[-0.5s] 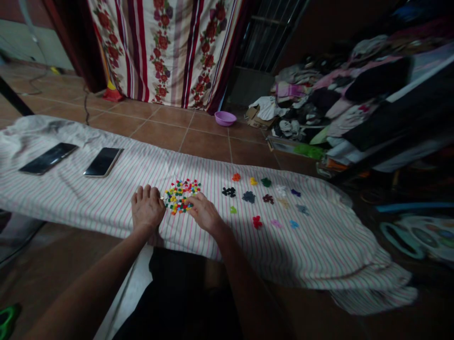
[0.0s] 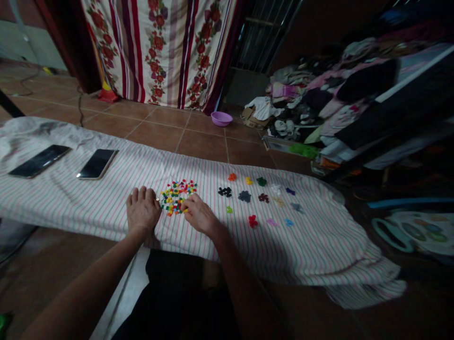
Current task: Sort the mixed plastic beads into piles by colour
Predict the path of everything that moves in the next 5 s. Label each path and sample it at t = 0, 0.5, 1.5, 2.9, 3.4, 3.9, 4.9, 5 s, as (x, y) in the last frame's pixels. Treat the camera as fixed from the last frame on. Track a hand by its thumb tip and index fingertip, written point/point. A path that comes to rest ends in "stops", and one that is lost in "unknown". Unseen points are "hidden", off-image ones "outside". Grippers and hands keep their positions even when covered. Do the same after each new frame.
yellow plastic bead: (184, 210) (184, 210) (193, 196) hidden (255, 179) (251, 180) stops
right hand: (188, 212)/(181, 211) (187, 212)/(182, 210) (192, 199)/(192, 196) unknown

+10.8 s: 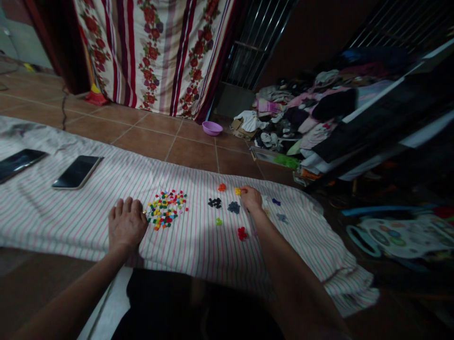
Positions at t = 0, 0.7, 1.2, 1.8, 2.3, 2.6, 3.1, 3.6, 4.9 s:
red plastic bead: hidden hidden hidden hidden hidden hidden (172, 223) (220, 222) (242, 229)
right hand: (244, 192)/(240, 190) (229, 192)/(224, 187) (174, 222)/(167, 219) (171, 223)/(165, 218) (171, 221)/(165, 220) (172, 223)/(166, 217) (172, 225)/(169, 225) (224, 226)/(218, 221) (247, 235)/(237, 227)

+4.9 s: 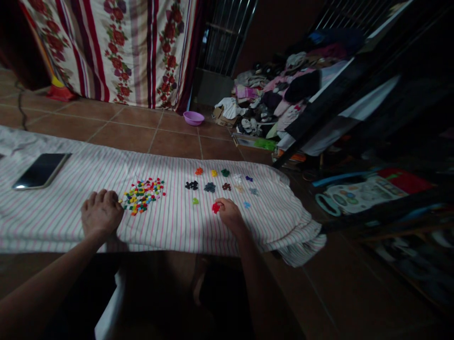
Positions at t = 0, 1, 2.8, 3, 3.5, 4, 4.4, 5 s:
light blue plastic bead: hidden hidden (140, 207) (148, 201) (201, 190) (250, 200) stops
right hand: (223, 208)/(215, 203) (200, 194)/(194, 188) (142, 209)/(138, 206) (153, 204)/(148, 202) (203, 192)/(200, 190) (253, 201)/(251, 198) (253, 205)/(250, 201) (256, 203)/(251, 199)

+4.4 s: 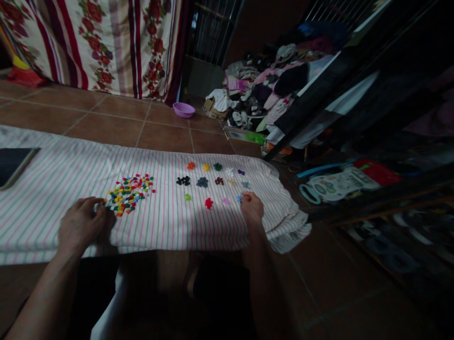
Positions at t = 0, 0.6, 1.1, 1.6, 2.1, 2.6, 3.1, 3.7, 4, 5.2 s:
pink plastic bead: hidden hidden hidden hidden hidden (146, 194) (150, 195) (219, 187) (225, 198) (226, 199)
right hand: (245, 198)/(242, 195) (248, 197)/(243, 192) (212, 182)/(208, 178) (157, 192)/(151, 188) (149, 195)/(143, 194) (148, 196)/(144, 194) (152, 196)/(150, 195) (221, 190)/(216, 188) (230, 200)/(223, 197) (231, 200)/(223, 193)

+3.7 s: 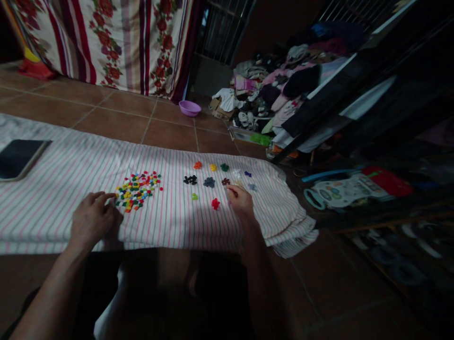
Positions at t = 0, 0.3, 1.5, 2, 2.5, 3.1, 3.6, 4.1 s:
pink plastic bead: (226, 188) (232, 200) (232, 200) (233, 200) hidden hidden hidden hidden
right hand: (229, 191)/(224, 189) (237, 202)/(229, 198) (238, 201)/(230, 194) (238, 199)/(230, 194) (222, 184)/(217, 181) (149, 204)/(139, 201) (142, 203)/(136, 202) (141, 205)/(135, 205)

